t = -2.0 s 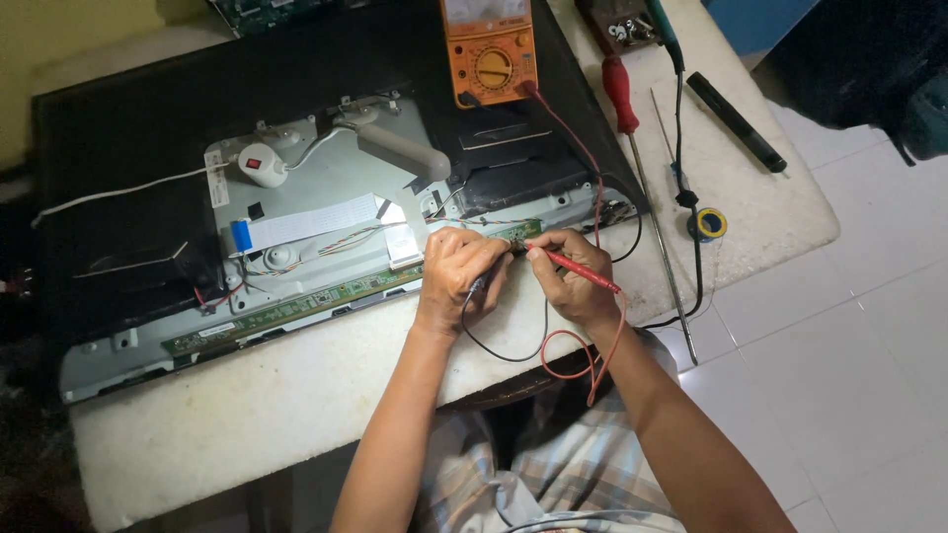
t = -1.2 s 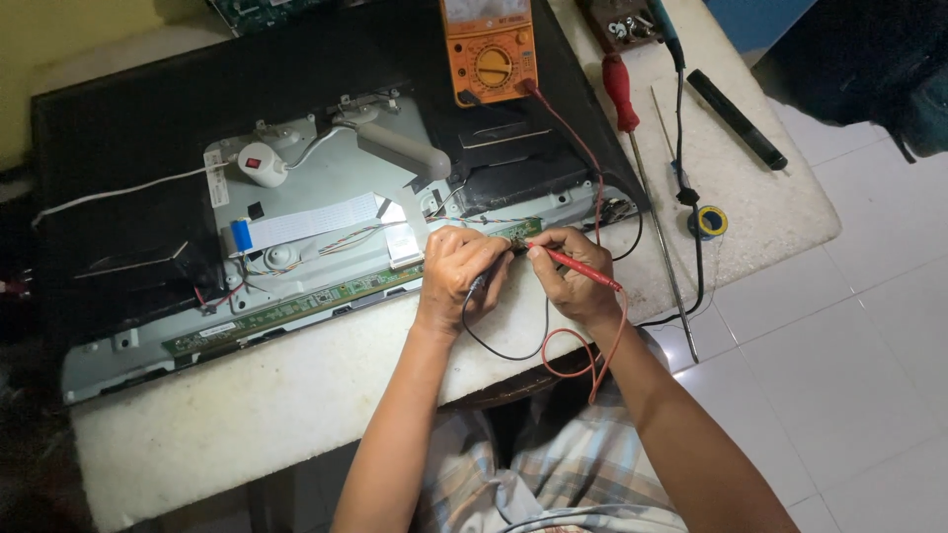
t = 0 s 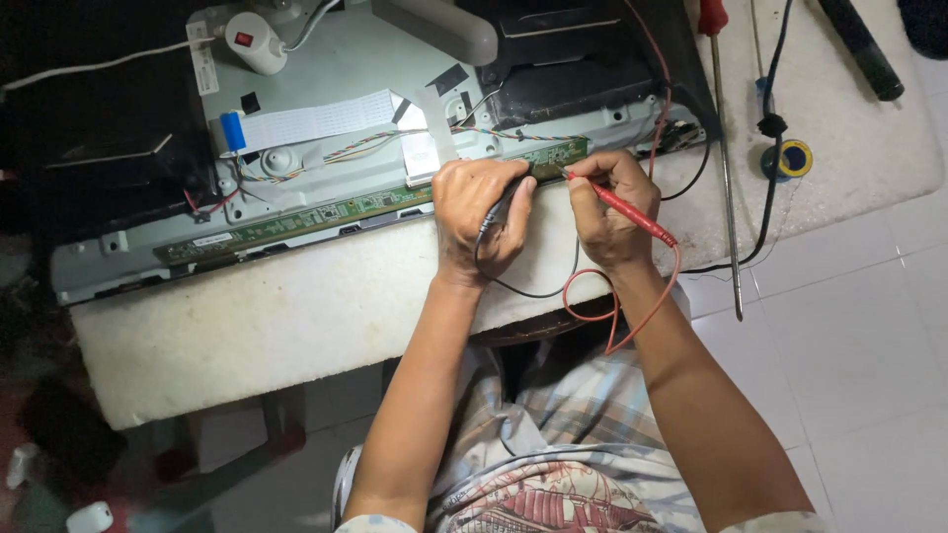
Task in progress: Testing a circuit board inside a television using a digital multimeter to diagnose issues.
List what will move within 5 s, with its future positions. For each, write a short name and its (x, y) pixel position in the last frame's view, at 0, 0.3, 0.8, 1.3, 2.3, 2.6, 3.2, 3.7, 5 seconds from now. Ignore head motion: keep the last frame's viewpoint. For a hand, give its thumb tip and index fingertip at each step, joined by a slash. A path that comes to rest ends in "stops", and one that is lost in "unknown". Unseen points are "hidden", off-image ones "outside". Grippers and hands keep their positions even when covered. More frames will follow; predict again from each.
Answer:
left hand: (532, 180)/(529, 169) (541, 179)/(540, 169) (542, 180)/(546, 170) (546, 177)/(550, 170) stops

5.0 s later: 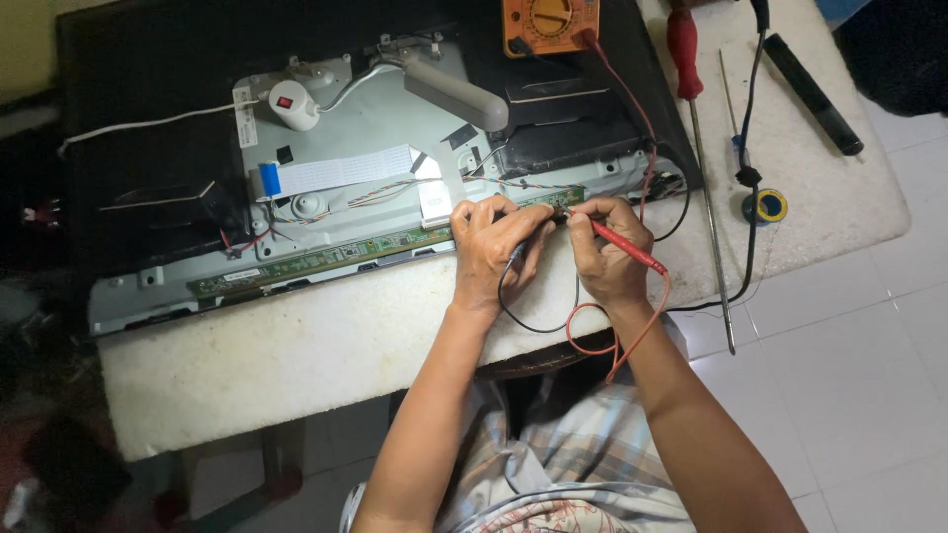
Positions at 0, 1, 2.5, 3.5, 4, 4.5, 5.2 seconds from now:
red multimeter probe: (624, 244) (623, 246) (625, 247) (621, 249) (636, 245) (621, 245) (627, 223)
black multimeter probe: (520, 249) (520, 249) (521, 249) (508, 256) (504, 261) (503, 258) (516, 255)
left hand: (551, 222)/(555, 216) (549, 220)/(553, 216) (549, 221)/(553, 216) (532, 235)/(529, 222) (525, 243)/(525, 228) (515, 251)/(512, 237) (532, 241)/(524, 241)
right hand: (580, 214)/(579, 212) (579, 213)/(580, 211) (580, 214)/(581, 212) (572, 219)/(575, 217) (588, 214)/(587, 214) (573, 214)/(578, 208) (653, 193)/(603, 196)

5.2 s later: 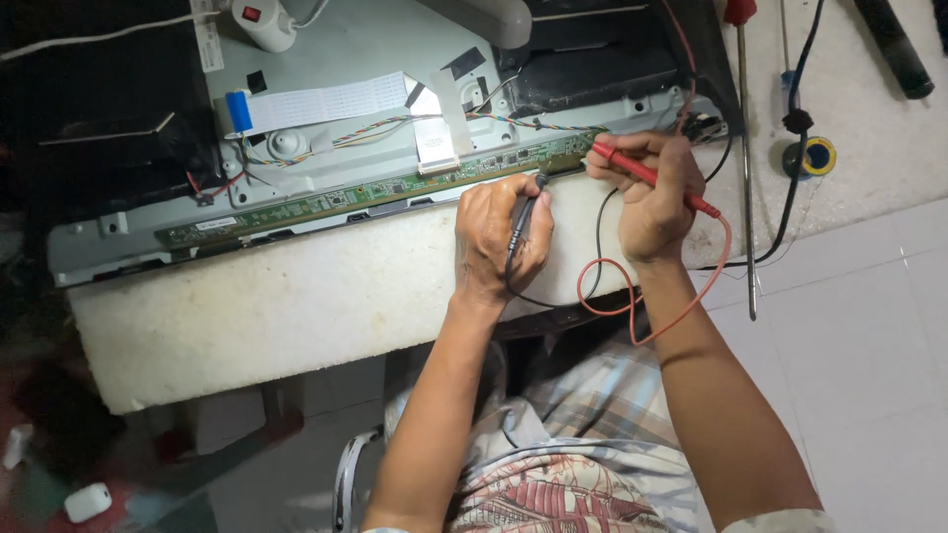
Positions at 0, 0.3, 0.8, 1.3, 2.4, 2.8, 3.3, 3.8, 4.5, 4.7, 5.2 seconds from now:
red multimeter probe: (652, 176) (643, 189) (637, 187) stops
right hand: (687, 142)/(626, 144) (597, 163)/(605, 163) (592, 159)/(603, 166) (592, 160)/(605, 165) (594, 163)/(602, 168) stops

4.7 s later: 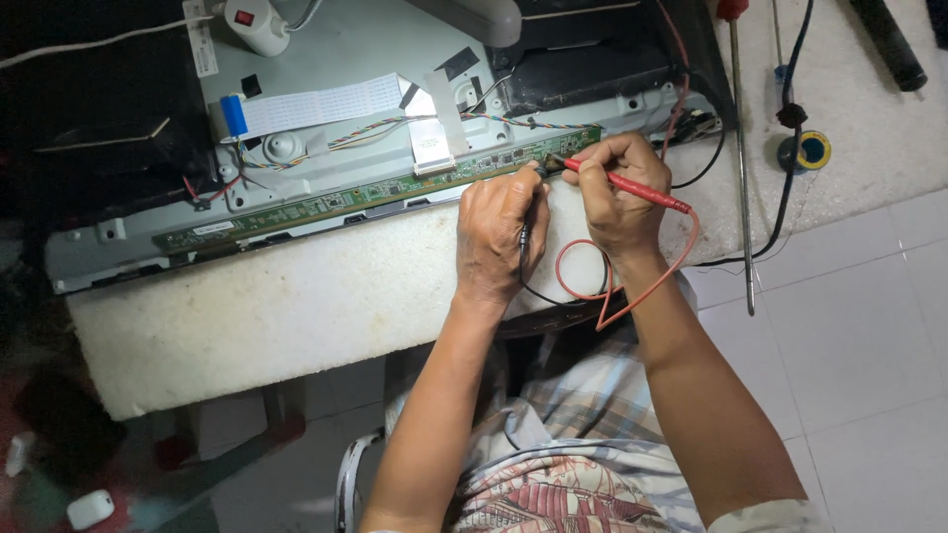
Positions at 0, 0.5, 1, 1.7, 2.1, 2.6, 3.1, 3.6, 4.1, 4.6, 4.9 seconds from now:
black multimeter probe: (529, 212) (530, 210) (526, 210) (524, 208) (527, 209) (525, 208) (525, 208) (523, 210) (525, 211) (502, 208) (507, 210)
left hand: (541, 188)/(538, 187) (541, 188)/(538, 188) (541, 185)/(535, 188) (541, 187)/(535, 188) (544, 189)/(536, 186) (543, 187)/(536, 184) (542, 188)/(535, 184) (543, 189)/(534, 189) (541, 191)/(534, 190) (519, 187)/(508, 190) (525, 189)/(517, 192)
right hand: (588, 159)/(592, 166) (587, 159)/(591, 164) (586, 161)/(589, 165) (583, 160)/(586, 164) (584, 161)/(583, 166) (582, 163)/(581, 167) (582, 165)/(582, 169) (581, 168)/(581, 169) (585, 166)/(585, 166) (575, 172)/(578, 165) (571, 172)/(576, 168)

